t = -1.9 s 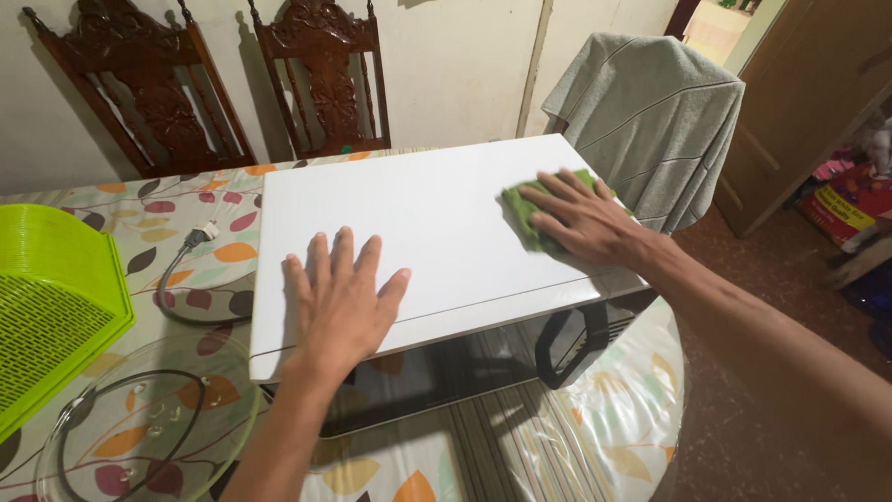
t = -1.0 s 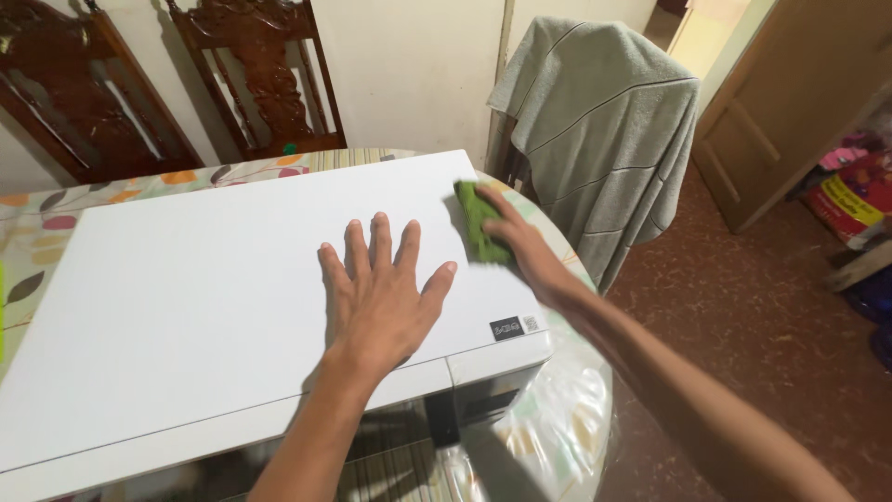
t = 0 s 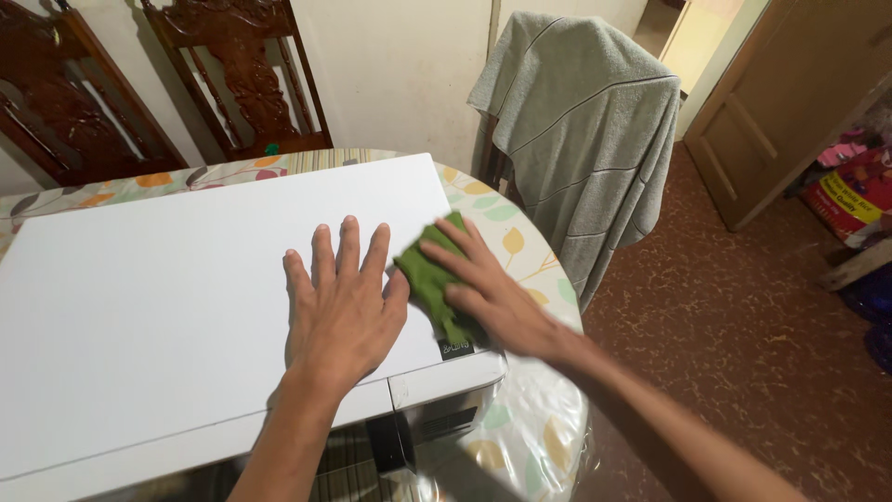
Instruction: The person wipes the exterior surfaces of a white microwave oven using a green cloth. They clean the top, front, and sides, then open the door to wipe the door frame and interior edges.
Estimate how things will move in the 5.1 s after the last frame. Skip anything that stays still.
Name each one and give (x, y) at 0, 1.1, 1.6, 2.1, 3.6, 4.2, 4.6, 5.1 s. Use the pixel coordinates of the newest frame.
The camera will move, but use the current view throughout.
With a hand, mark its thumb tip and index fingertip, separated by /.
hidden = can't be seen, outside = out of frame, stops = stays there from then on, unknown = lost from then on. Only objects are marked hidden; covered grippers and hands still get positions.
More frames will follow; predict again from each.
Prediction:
green cleaning cloth: (438, 276) (413, 334) (142, 387) (255, 397) (453, 438) (443, 450) (433, 452) (423, 444)
left hand: (400, 276)/(377, 224) (298, 353)/(296, 290) (24, 425)/(42, 354) (185, 427)/(182, 362) (358, 481)/(363, 392) (310, 459)/(362, 394) (312, 463)/(357, 402) (311, 465)/(345, 407)
right hand: (451, 297)/(427, 244) (394, 385)/(390, 316) outside/(75, 450) (243, 483)/(197, 426) (423, 448)/(473, 421) (421, 466)/(461, 435) (428, 472)/(439, 439) (414, 470)/(430, 441)

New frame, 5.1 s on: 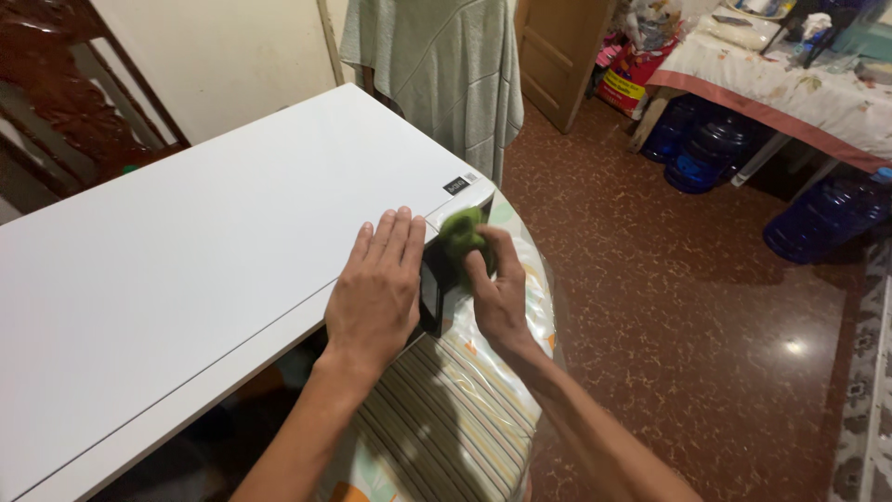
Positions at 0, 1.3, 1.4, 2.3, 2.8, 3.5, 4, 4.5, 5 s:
green cleaning cloth: (464, 243) (387, 223) (362, 247) (167, 462) (219, 427) (258, 384) (331, 300) (272, 342) (105, 424)
left hand: (403, 282)/(416, 214) (444, 214)/(385, 193) (422, 241)/(357, 218) (186, 440)/outside (226, 429)/outside (285, 355)/(206, 407) (380, 258)/(327, 248) (305, 297)/(248, 288) (124, 336)/(37, 346)
right hand: (467, 258)/(466, 241) (396, 139)/(356, 108) (381, 150)/(336, 121) (359, 182)/(310, 153) (360, 181)/(311, 153) (359, 177)/(310, 149) (358, 151)/(312, 136) (362, 136)/(322, 124) (364, 158)/(321, 144)

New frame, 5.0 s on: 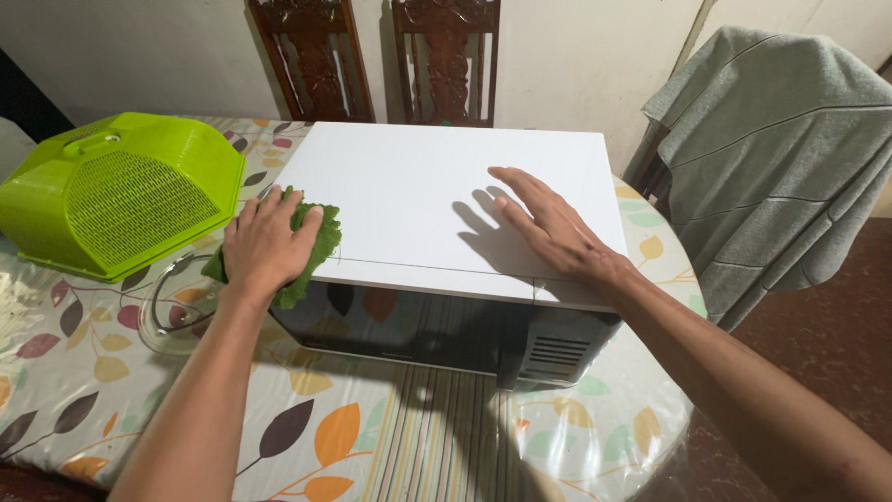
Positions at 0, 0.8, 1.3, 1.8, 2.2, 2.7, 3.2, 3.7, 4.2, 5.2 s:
green cleaning cloth: (282, 248) (294, 234) (288, 177) (283, 172) (249, 210) (297, 154) (275, 182) (294, 191) (293, 243) (357, 240)
left hand: (317, 213)/(294, 192) (254, 175)/(267, 160) (217, 184)/(261, 186) (223, 187)/(264, 191) (228, 182)/(272, 187) (246, 172)/(273, 173) (249, 165)/(296, 173) (239, 163)/(285, 174) (241, 195)/(266, 213) (269, 215)/(262, 201)
right hand: (500, 202)/(493, 175) (255, 238)/(252, 206) (253, 169)/(279, 158) (250, 178)/(275, 183) (227, 233)/(238, 212) (278, 149)/(287, 139) (263, 194)/(265, 184) (282, 209)/(281, 184) (260, 271)/(257, 241) (340, 263)/(332, 231)

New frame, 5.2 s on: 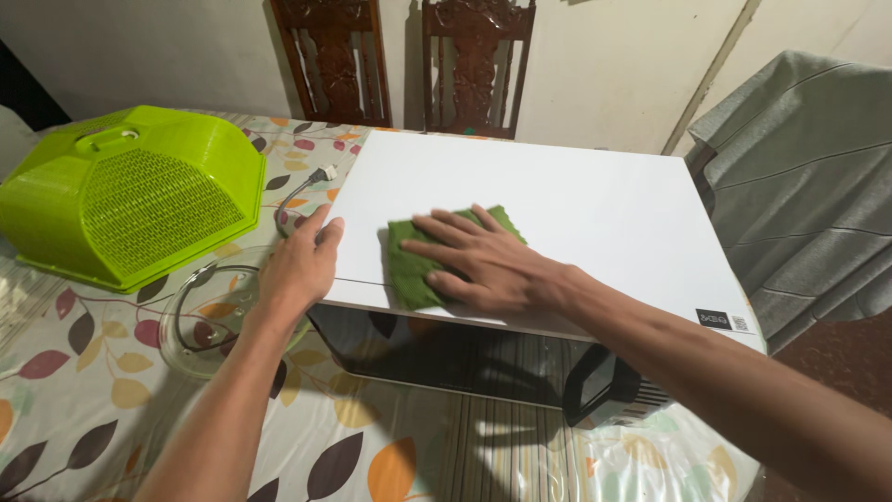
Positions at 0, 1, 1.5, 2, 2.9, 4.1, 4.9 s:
green cleaning cloth: (446, 257) (563, 265) (392, 258) (553, 253) (582, 189) (391, 161) (328, 226)
left hand: (338, 223)/(324, 206) (322, 221)/(319, 205) (317, 217)/(318, 204) (313, 216)/(315, 205) (322, 220)/(324, 210) (379, 147)/(363, 139) (323, 237)/(359, 240)
right hand: (435, 283)/(411, 244) (556, 285)/(524, 240) (371, 283)/(349, 236) (541, 268)/(516, 221) (560, 195)/(553, 160) (412, 173)/(416, 154) (385, 180)/(401, 162)

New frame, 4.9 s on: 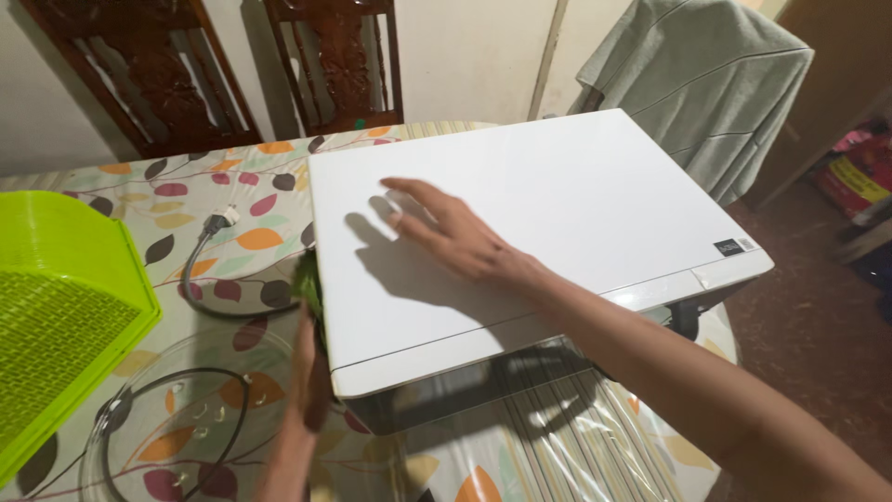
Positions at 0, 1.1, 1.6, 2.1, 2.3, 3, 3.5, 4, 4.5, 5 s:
green cleaning cloth: (308, 290) (328, 211) (457, 272) (588, 230) (523, 238) (677, 222) (707, 226) (721, 233) (714, 222) (712, 204)
microwave door with dark glass and white edge: (516, 379) (516, 379) (516, 379) (516, 379) (516, 379) (516, 379) (516, 379) (532, 353) (552, 356) (548, 356)
left hand: (312, 306)/(348, 291) (341, 209)/(326, 197) (515, 275)/(496, 227) (514, 231)/(494, 205) (484, 275)/(456, 246) (676, 333)/(642, 298) (732, 301)/(678, 315) (719, 284)/(652, 308) (744, 284)/(686, 313) (735, 286)/(687, 307)
right hand: (399, 218)/(390, 189) (418, 201)/(408, 165) (545, 177)/(523, 136) (578, 248)/(526, 215) (503, 270)/(449, 235) (663, 249)/(612, 210) (705, 254)/(644, 218) (713, 247)/(679, 223) (712, 227)/(670, 213) (711, 213)/(671, 192)

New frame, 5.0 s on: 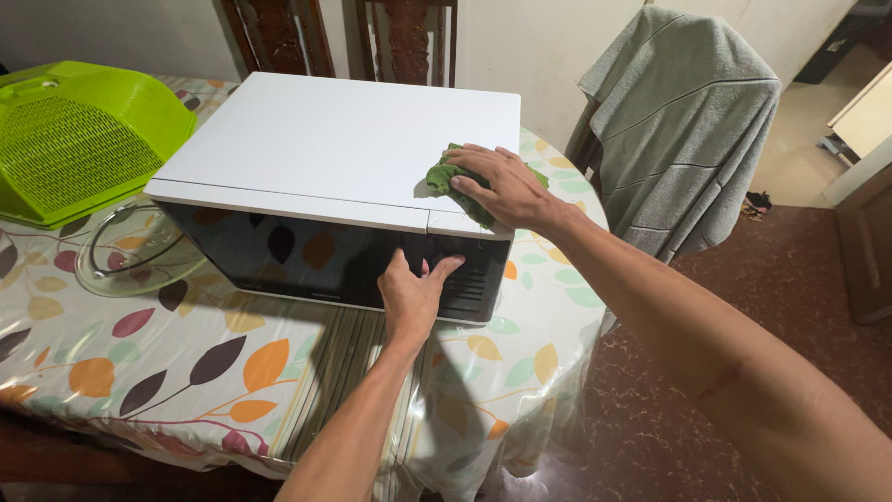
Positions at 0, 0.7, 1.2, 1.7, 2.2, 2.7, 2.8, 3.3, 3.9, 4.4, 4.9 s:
green cleaning cloth: (477, 181) (452, 197) (138, 384) (41, 358) (48, 357) (148, 309) (127, 331) (177, 312) (111, 351) (73, 381) outside
microwave door with dark glass and white edge: (300, 254) (282, 289) (228, 341) (184, 354) (155, 354) (156, 344) (157, 341) (137, 343) (125, 343) stops
left hand: (462, 256)/(426, 263) (320, 329)/(360, 367) (146, 433)/(196, 442) (15, 469)/(76, 488) outside outside outside outside outside outside outside
right hand: (454, 182)/(448, 162) (421, 184)/(416, 175) (96, 406)/(68, 378) (9, 360)/(35, 354) (43, 347)/(97, 299) (130, 312)/(155, 295) (100, 347)/(146, 316) (156, 320)/(202, 299) (76, 373)/(131, 334) (51, 399)/(93, 359) outside

